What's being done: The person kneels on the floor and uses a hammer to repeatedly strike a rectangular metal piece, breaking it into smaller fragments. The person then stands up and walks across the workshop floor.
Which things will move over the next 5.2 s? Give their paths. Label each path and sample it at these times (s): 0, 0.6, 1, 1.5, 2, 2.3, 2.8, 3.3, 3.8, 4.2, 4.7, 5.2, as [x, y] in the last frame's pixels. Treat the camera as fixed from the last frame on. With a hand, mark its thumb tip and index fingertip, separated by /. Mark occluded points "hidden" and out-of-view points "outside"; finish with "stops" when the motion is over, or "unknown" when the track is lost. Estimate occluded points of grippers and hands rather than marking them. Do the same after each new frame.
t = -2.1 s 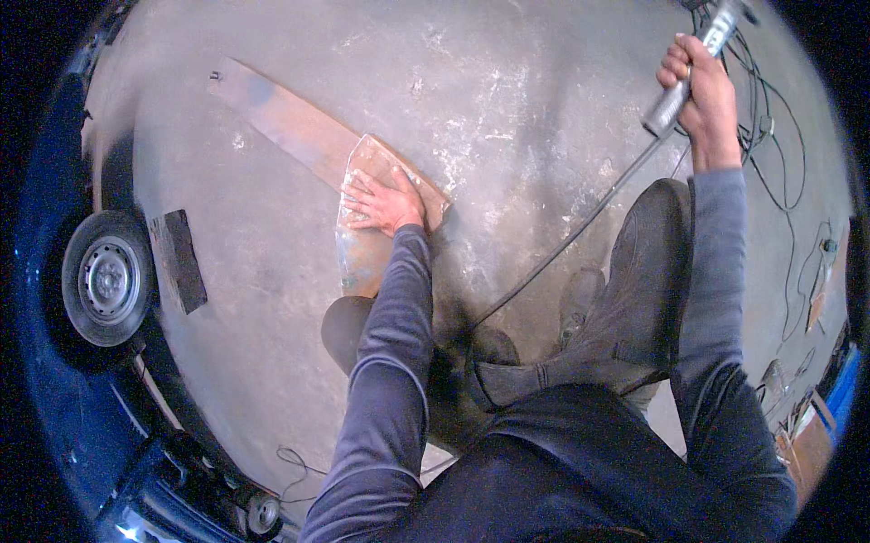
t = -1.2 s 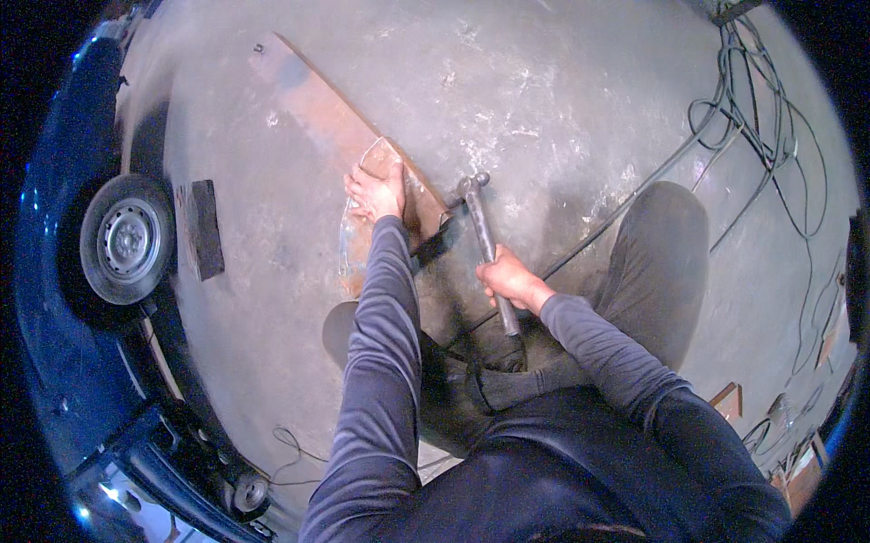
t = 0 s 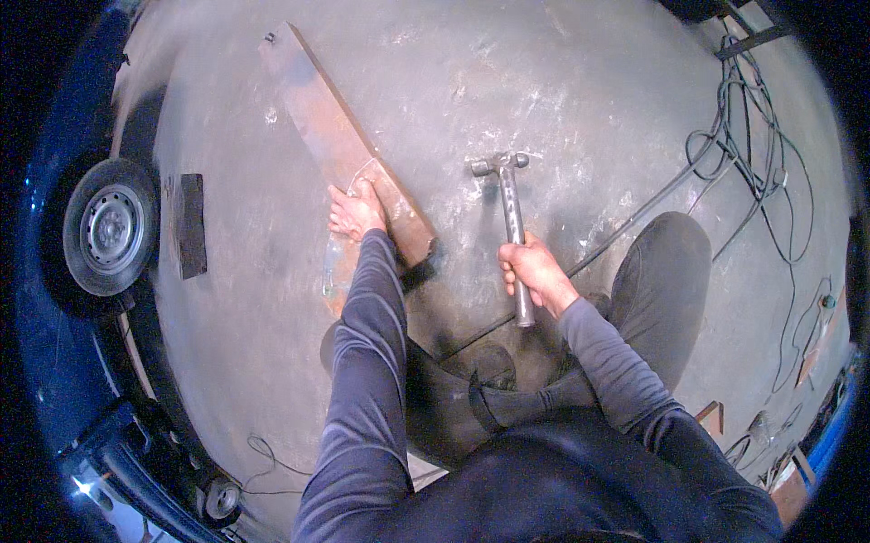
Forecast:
ball-peen hammer: [514, 224] [515, 227] [686, 93] [508, 213] [495, 234] [670, 74] [519, 215] [517, 213] [481, 266] [516, 228] [486, 248] [690, 89]
rusty flanged sheet-metal piece: [372, 231] [405, 225] [407, 223] [390, 233] [395, 234] [399, 235] [387, 244] [385, 242] [384, 244] [368, 249] [402, 242] [407, 243]
left hand: [364, 176]/[330, 185] [392, 168]/[355, 176] [398, 169]/[360, 177] [378, 177]/[346, 184] [394, 174]/[354, 177] [393, 182]/[357, 183] [384, 184]/[352, 184] [383, 186]/[348, 187] [388, 193]/[351, 192] [364, 191]/[332, 195] [402, 182]/[362, 185] [408, 181]/[372, 184]
right hand: [504, 248]/[509, 244] [504, 245]/[506, 248] [652, 79]/[646, 92] [489, 241]/[495, 237] [488, 256]/[491, 255] [646, 76]/[646, 90] [500, 240]/[506, 236] [507, 235]/[507, 239] [476, 286]/[473, 290] [504, 251]/[509, 250] [479, 281]/[482, 274] [660, 86]/[651, 95]

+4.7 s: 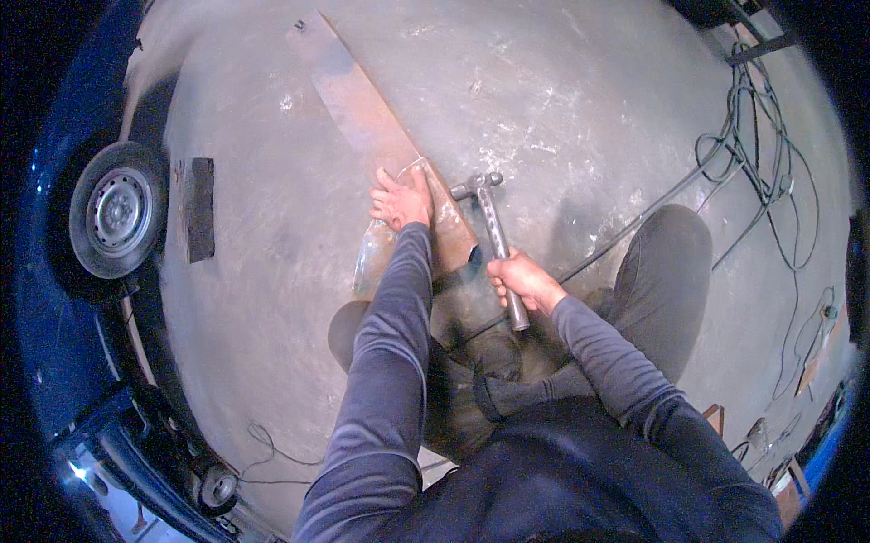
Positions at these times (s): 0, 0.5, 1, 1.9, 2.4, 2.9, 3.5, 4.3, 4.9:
ball-peen hammer: [498, 240] [700, 91] [558, 175] [565, 141] [568, 151] [551, 157] [546, 118] [573, 115] [570, 119]
rusty flanged sheet-metal piece: [413, 232] [418, 234] [398, 243] [390, 221] [394, 244] [403, 236] [285, 275] [343, 270] [380, 294]
left hand: [415, 173]/[376, 175] [421, 172]/[386, 174] [402, 176]/[367, 177] [345, 304]/[316, 287] [359, 295]/[358, 295] [343, 252]/[342, 254] [284, 326]/[279, 328] [388, 347]/[371, 334] [377, 355]/[371, 337]
right hand: [489, 273]/[492, 266] [671, 88]/[662, 96] [558, 207]/[564, 207] [573, 147]/[575, 141] [578, 151]/[586, 145] [554, 175]/[553, 163] [572, 149]/[559, 134] [582, 86]/[580, 89] [589, 91]/[583, 91]

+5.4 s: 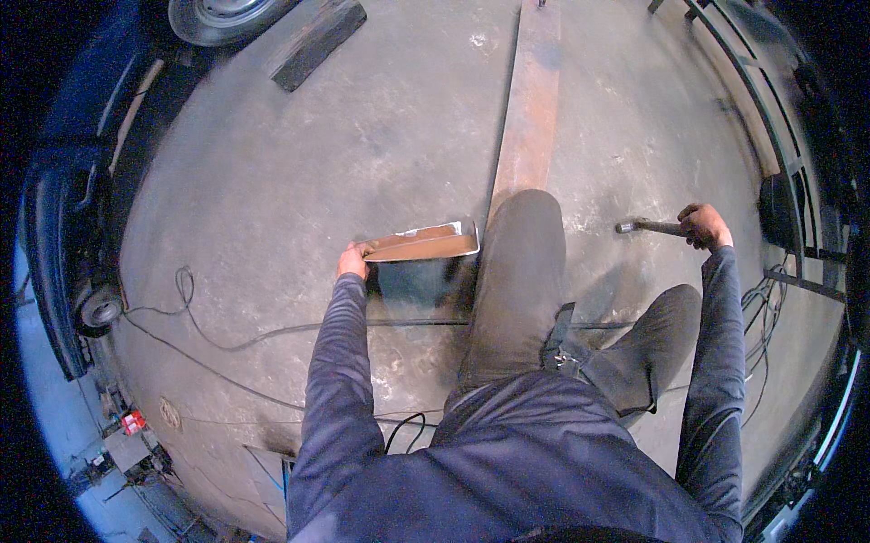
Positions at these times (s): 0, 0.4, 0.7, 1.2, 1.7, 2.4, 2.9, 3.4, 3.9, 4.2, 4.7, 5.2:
rusty flanged sheet-metal piece: [423, 244] [425, 240] [428, 238] [432, 243] [434, 248] [427, 245] [426, 230] [419, 205] [409, 227] [410, 224] [398, 230] [410, 243]
left hand: [361, 263]/[371, 250] [363, 259]/[371, 247] [369, 259]/[375, 249] [374, 269]/[378, 257] [375, 273]/[376, 259] [445, 246]/[443, 237] [421, 233]/[430, 222] [433, 220]/[437, 205] [384, 260]/[385, 249] [413, 242]/[403, 239] [446, 231]/[432, 226] [380, 252]/[383, 249]

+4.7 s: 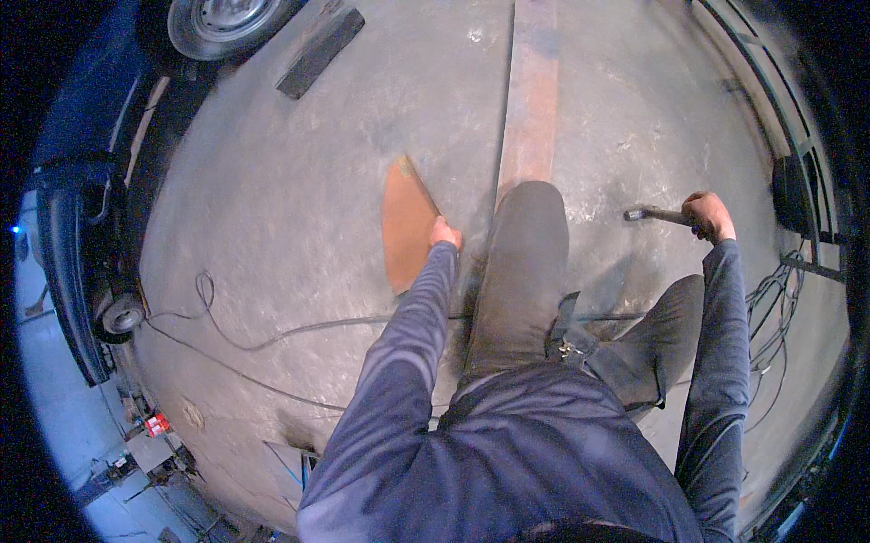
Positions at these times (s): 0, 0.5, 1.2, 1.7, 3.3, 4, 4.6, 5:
ball-peen hammer: [669, 216] [673, 219] [657, 245] [662, 244] [651, 256] [684, 245] [707, 272] hidden
rusty flanged sheet-metal piece: [413, 224] [423, 236] [429, 234] [542, 136] [631, 184] [633, 182] stops
left hand: [460, 224]/[447, 220] [393, 245]/[397, 242] [418, 252]/[402, 239] [507, 158]/[495, 126] [608, 177]/[617, 122] [595, 171]/[599, 151] [597, 168]/[600, 148] [590, 174]/[592, 156]
right hand: [690, 207]/[689, 215] [692, 210]/[692, 218] [655, 264]/[658, 267] [655, 249]/[652, 249] [630, 266]/[634, 264] [657, 258]/[660, 257] [677, 269]/[675, 269] [849, 318]/[844, 316]

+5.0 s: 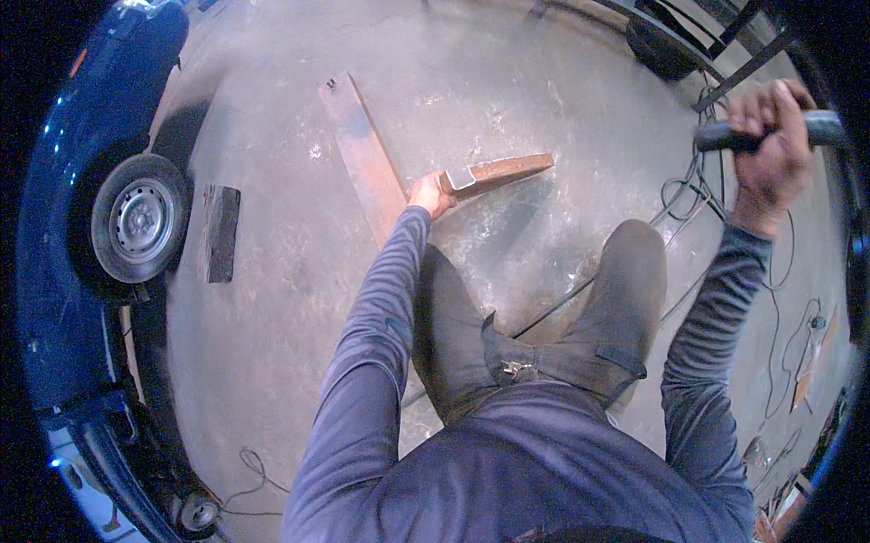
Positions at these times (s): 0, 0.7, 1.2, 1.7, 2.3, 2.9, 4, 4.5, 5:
ball-peen hammer: [788, 130] [769, 88] [730, 91] [546, 157] outside [631, 43] [553, 46] [550, 208] [725, 32]
rusty flanged sheet-metal piece: [495, 175] [488, 172] [485, 165] [482, 163] [492, 166] [499, 191] [498, 192] stops
left hand: [452, 205]/[445, 188] [451, 220]/[441, 205] [467, 218]/[456, 206] [478, 214]/[463, 204] [485, 225]/[476, 222] [495, 234]/[488, 228] [484, 237]/[475, 232] [468, 235]/[458, 228] [463, 245]/[452, 237]
right hand: [754, 98]/[747, 104] [740, 65]/[735, 73] [691, 80]/[688, 69] [538, 195]/[544, 189] outside [590, 88]/[599, 88] [539, 102]/[544, 97] [542, 224]/[545, 225] [677, 28]/[678, 29]

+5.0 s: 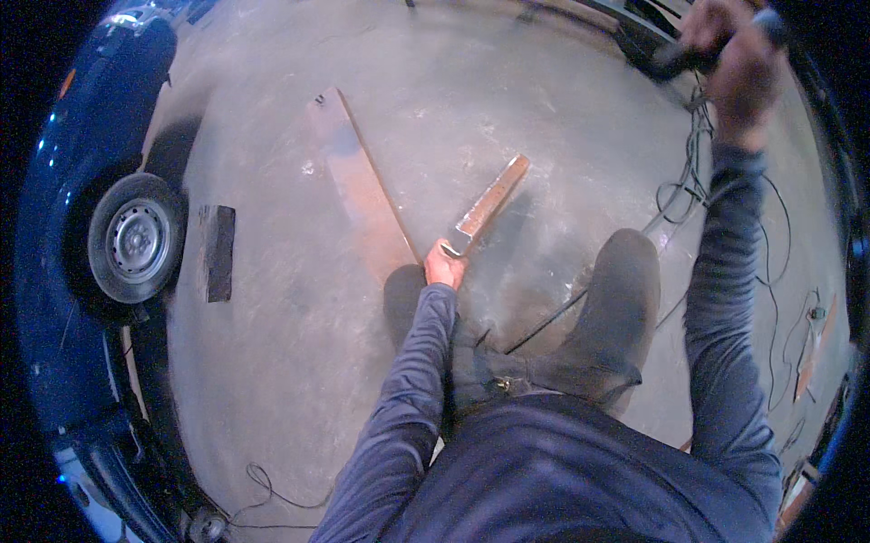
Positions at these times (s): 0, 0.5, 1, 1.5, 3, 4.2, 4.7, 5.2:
ball-peen hammer: [720, 46] [636, 169] [539, 229] [534, 237] [588, 167] [568, 173] [585, 216] [581, 208]
rusty flanged sheet-metal piece: [487, 206] [502, 215] [477, 205] [470, 212] [502, 243] [480, 202] [472, 218] [481, 230]
left hand: [459, 260]/[448, 252] [480, 235]/[462, 219] [452, 229]/[440, 211] [461, 215]/[445, 200] [502, 240]/[489, 226] [475, 203]/[472, 202] [493, 217]/[489, 217] [454, 270]/[447, 259]
right hand: [671, 45]/[672, 44] [612, 204]/[616, 201] [530, 258]/[533, 256] [527, 271]/[531, 270] [579, 199]/[584, 200] [569, 188]/[565, 195] [574, 236]/[576, 236] [577, 218]/[578, 222]

